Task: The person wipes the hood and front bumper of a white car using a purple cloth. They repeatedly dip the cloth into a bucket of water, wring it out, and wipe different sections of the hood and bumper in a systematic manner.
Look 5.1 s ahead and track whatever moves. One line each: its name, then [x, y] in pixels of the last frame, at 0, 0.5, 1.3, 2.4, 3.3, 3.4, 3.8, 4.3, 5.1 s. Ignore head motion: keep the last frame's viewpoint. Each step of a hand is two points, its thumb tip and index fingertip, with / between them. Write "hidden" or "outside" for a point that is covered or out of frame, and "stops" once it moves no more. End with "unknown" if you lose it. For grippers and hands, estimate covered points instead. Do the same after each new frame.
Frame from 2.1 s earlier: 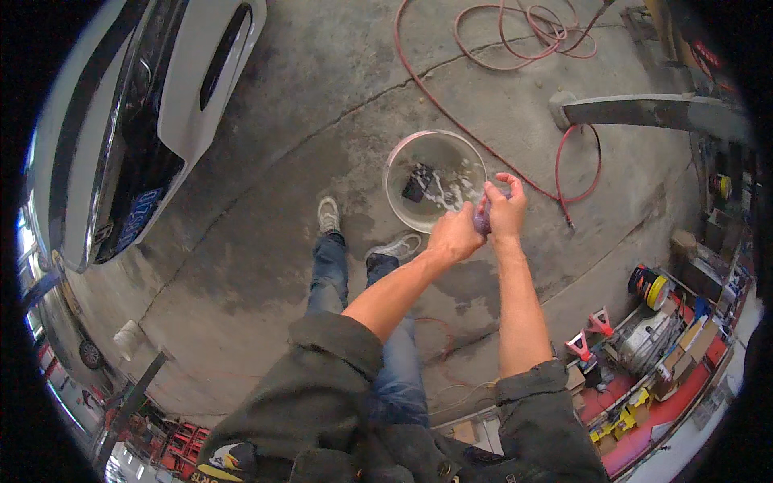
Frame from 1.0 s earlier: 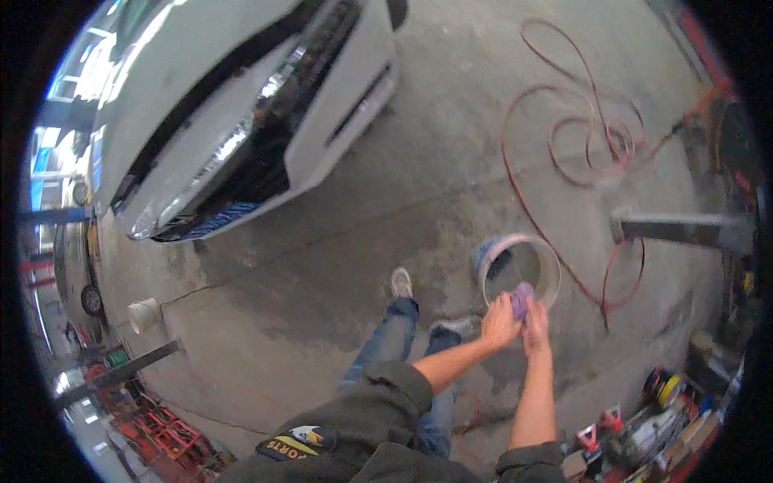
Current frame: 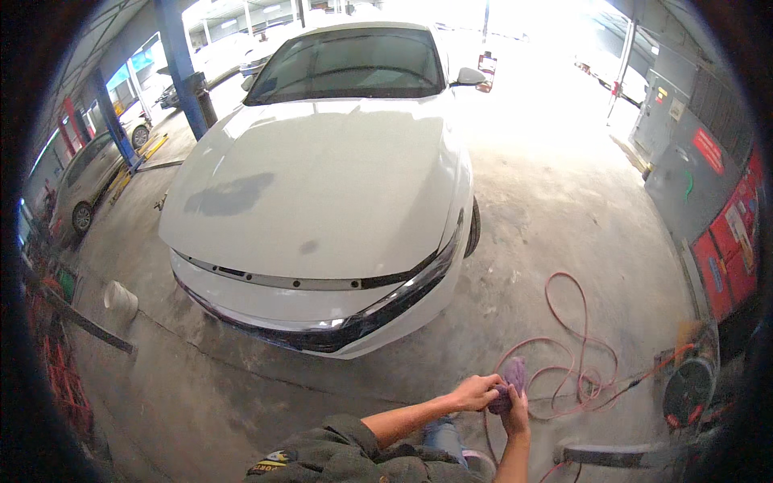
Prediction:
purple cloth: [508, 385] [549, 308] [547, 206] [525, 187] [509, 148] [464, 134] [419, 182] [431, 125] [450, 144]
left hand: [498, 391]/[503, 383] [542, 302]/[542, 294] [550, 213]/[544, 207] [513, 174]/[511, 179] [489, 203]/[487, 206] [472, 204]/[472, 207] [437, 199]/[437, 202] [434, 155]/[426, 152] [433, 154]/[421, 147]
right hand: [516, 384]/[511, 376] [559, 310]/[557, 304] [555, 207]/[544, 214] [530, 174]/[528, 174] [493, 152]/[490, 139] [463, 159]/[458, 136] [411, 188]/[401, 174] [427, 119]/[424, 116] [450, 151]/[453, 143]

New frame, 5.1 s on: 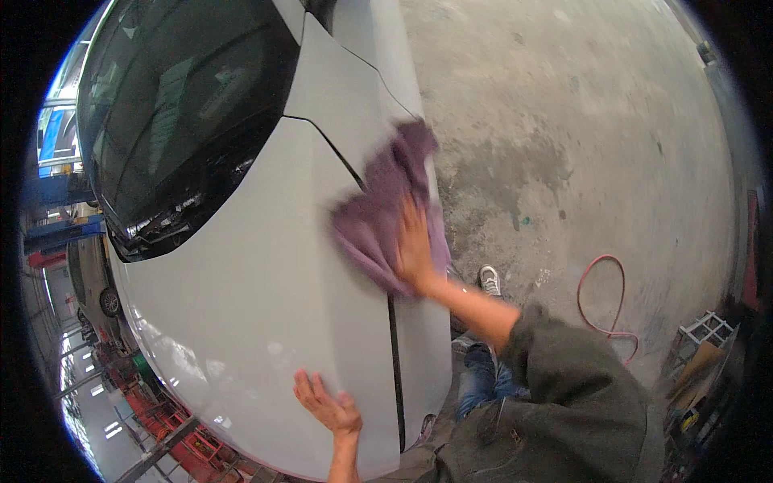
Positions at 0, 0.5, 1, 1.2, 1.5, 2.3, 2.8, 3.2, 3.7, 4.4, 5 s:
purple cloth: [389, 211] [412, 212] [416, 380] [421, 405] [431, 324] [442, 288] [429, 255] [372, 113] [351, 68] [360, 344] [326, 389]
left hand: [343, 392]/[314, 373] [340, 387]/[311, 367] [328, 370]/[304, 350] [324, 367]/[297, 345] [319, 361]/[292, 339] [328, 377]/[298, 358] [338, 382]/[307, 364] [346, 395]/[317, 377] [358, 393]/[329, 377] [431, 438]/[404, 433] [440, 461]/[432, 456]
right hand: [392, 242]/[395, 209] [390, 218]/[395, 195] [412, 379]/[415, 370] [419, 389]/[421, 380] [421, 322]/[425, 310] [428, 269]/[433, 254] [401, 272]/[404, 248] [361, 104]/[355, 83] [322, 60]/[324, 54] [365, 364]/[346, 351] [361, 376]/[342, 359]

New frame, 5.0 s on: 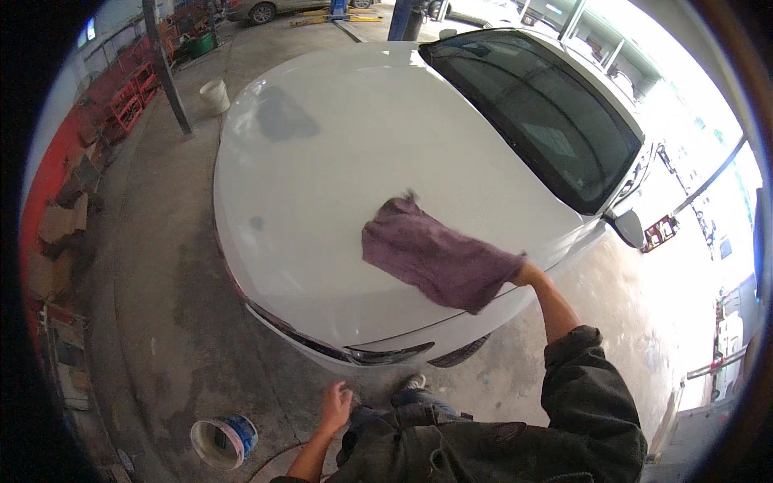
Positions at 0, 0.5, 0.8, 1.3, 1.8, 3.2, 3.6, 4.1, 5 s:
purple cloth: [437, 256] [397, 258] [490, 216] [545, 288] [573, 269] [595, 311] [527, 230] [454, 184] [432, 288]
left hand: [350, 393]/[342, 383] [355, 395]/[347, 391] [393, 395]/[384, 389] [379, 406]/[373, 402] [373, 395]/[369, 393] [371, 384]/[365, 381] [360, 397]/[356, 395] [353, 418]/[352, 416] [378, 403]/[372, 402]
right hand: [501, 273]/[500, 261] [360, 276]/[351, 256] [484, 209]/[485, 195] [536, 288]/[545, 284] [597, 250]/[585, 243] [600, 298]/[597, 300] [529, 224]/[539, 213] [456, 188]/[456, 168] [441, 320]/[412, 295]

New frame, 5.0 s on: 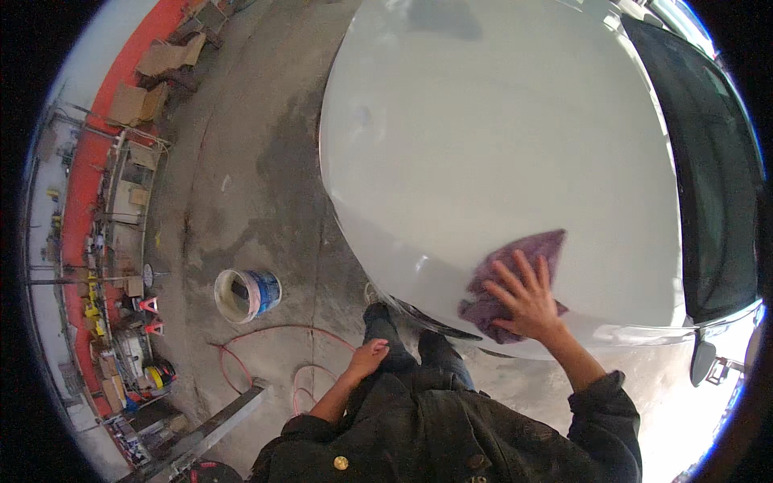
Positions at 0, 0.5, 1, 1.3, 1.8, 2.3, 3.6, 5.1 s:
purple cloth: [512, 287] [354, 193] [581, 242] [638, 244] [352, 129] [597, 136] [431, 12] [472, 186]
left hand: [387, 348]/[383, 342] [317, 315]/[317, 311] [354, 216]/[339, 210] [361, 220]/[342, 214] [365, 226]/[345, 219] [330, 221]/[302, 217] [329, 242]/[315, 238] [333, 221]/[335, 203]
right hand: [497, 325]/[487, 282] [334, 228]/[325, 203] [588, 256]/[598, 225] [632, 227]/[653, 226] [332, 158]/[327, 127] [599, 144]/[611, 124] [424, 11]/[436, 2] [453, 186]/[484, 169]

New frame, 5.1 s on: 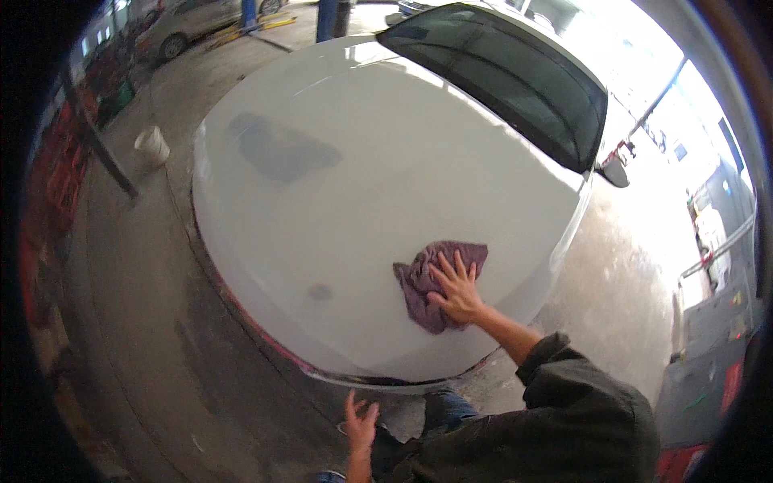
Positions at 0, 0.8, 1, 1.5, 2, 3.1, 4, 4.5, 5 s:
purple cloth: [438, 284] [298, 277] [276, 249] [240, 193] [221, 163] [227, 258] [395, 390] [350, 430] [251, 170]
left hand: [369, 407]/[348, 395] [256, 436]/[257, 433] [232, 437]/[235, 435] [208, 431]/[212, 434] [121, 356]/[123, 356] [124, 305]/[128, 304] [138, 300]/[142, 296] [147, 279]/[153, 279] [139, 253]/[142, 254]
right hand: [428, 298]/[432, 265] [290, 303]/[279, 268] [266, 272]/[258, 239] [230, 210]/[229, 183] [212, 177]/[212, 157] [217, 267]/[224, 240] [396, 392]/[413, 409] [349, 447]/[358, 431] [232, 178]/[258, 158]

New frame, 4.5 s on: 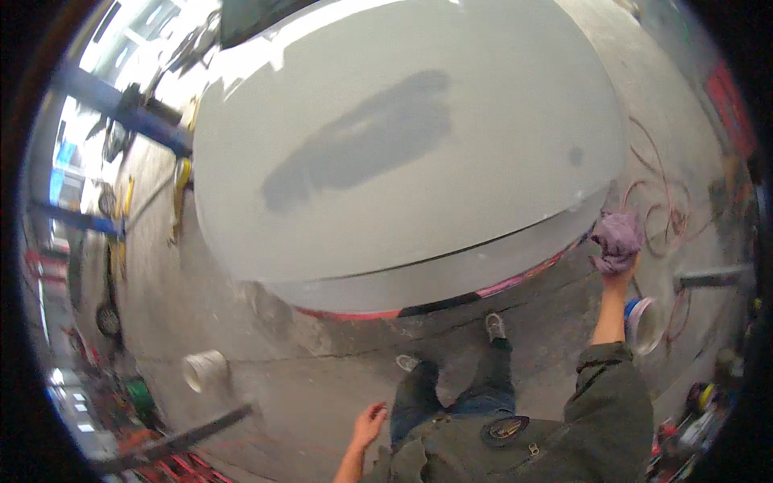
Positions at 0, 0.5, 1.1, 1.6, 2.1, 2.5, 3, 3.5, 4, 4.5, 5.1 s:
purple cloth: [617, 239] [338, 214] [313, 169] [437, 84] [221, 223] [354, 54] [386, 32] [214, 147] [425, 10] [573, 178] [281, 228]
left hand: [383, 411]/[382, 404] [337, 414]/[339, 411] [285, 309]/[294, 308] [268, 277]/[276, 289] [270, 279]/[277, 289] [265, 285]/[269, 297] [264, 289]/[269, 301] [268, 295]/[277, 302] [256, 290]/[266, 301] [256, 276]/[265, 291] [229, 327]/[234, 325]
right hand: [631, 245]/[620, 232] [331, 245]/[326, 201] [336, 184]/[311, 161] [417, 105]/[434, 75] [219, 246]/[210, 237] [350, 59]/[354, 46] [364, 45]/[381, 30] [206, 159]/[203, 146] [414, 8]/outside [565, 177]/[587, 173] [277, 247]/[277, 218]

